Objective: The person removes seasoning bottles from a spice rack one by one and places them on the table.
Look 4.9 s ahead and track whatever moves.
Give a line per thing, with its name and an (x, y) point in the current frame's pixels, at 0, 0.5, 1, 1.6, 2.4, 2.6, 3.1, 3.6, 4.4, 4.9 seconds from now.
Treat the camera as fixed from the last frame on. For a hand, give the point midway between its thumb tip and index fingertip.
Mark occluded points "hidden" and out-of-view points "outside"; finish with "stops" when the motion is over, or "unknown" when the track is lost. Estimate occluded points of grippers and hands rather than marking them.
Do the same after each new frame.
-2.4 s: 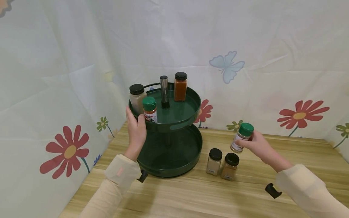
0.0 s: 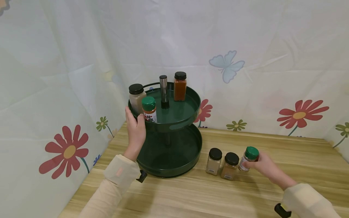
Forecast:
green-capped bottle of pale seasoning: (248, 159) (247, 163) (245, 166) (245, 169) stops
right hand: (244, 158) (242, 164) (241, 167) stops

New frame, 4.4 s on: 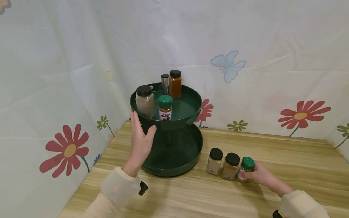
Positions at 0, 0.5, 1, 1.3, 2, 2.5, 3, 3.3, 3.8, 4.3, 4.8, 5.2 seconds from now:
left hand: (148, 117) (151, 120) (154, 123) unknown

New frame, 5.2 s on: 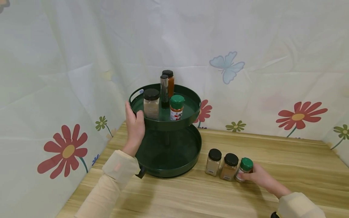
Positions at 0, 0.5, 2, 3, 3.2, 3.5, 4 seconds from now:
right hand: (239, 170) (240, 166) (237, 144) (224, 136) (222, 134) (218, 129) (209, 123)

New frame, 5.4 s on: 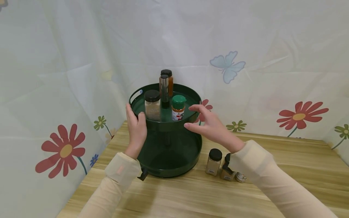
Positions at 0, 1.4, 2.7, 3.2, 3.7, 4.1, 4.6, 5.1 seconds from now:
green-capped bottle of red seasoning: (178, 109) (178, 108) (182, 106) (184, 104) (190, 101) (197, 101) (201, 106) (208, 112)
right hand: (190, 116) (178, 113) (180, 108) (182, 105) (188, 101) (194, 101) (197, 106) (202, 112)

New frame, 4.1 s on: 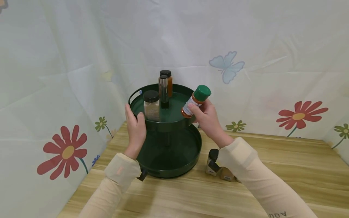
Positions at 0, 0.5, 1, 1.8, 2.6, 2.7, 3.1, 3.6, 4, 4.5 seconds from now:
green-capped bottle of red seasoning: (196, 102) (200, 107) (207, 112) (217, 122) (224, 129) (224, 130) (229, 133) (236, 136) (241, 137) (248, 139)
right hand: (193, 102) (196, 107) (201, 112) (212, 122) (219, 127) (219, 128) (223, 131) (230, 135) (234, 135) (241, 137)

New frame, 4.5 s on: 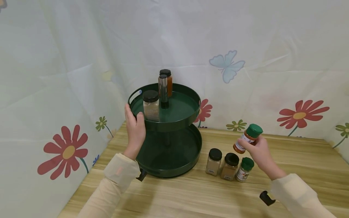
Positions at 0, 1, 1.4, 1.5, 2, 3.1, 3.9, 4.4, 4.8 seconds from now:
green-capped bottle of red seasoning: (248, 139) (259, 142) (263, 144) (264, 144) (266, 149) (264, 160) (264, 166) (262, 169) (262, 170)
right hand: (241, 137) (253, 139) (257, 140) (257, 141) (259, 146) (258, 157) (258, 163) (257, 167) (257, 167)

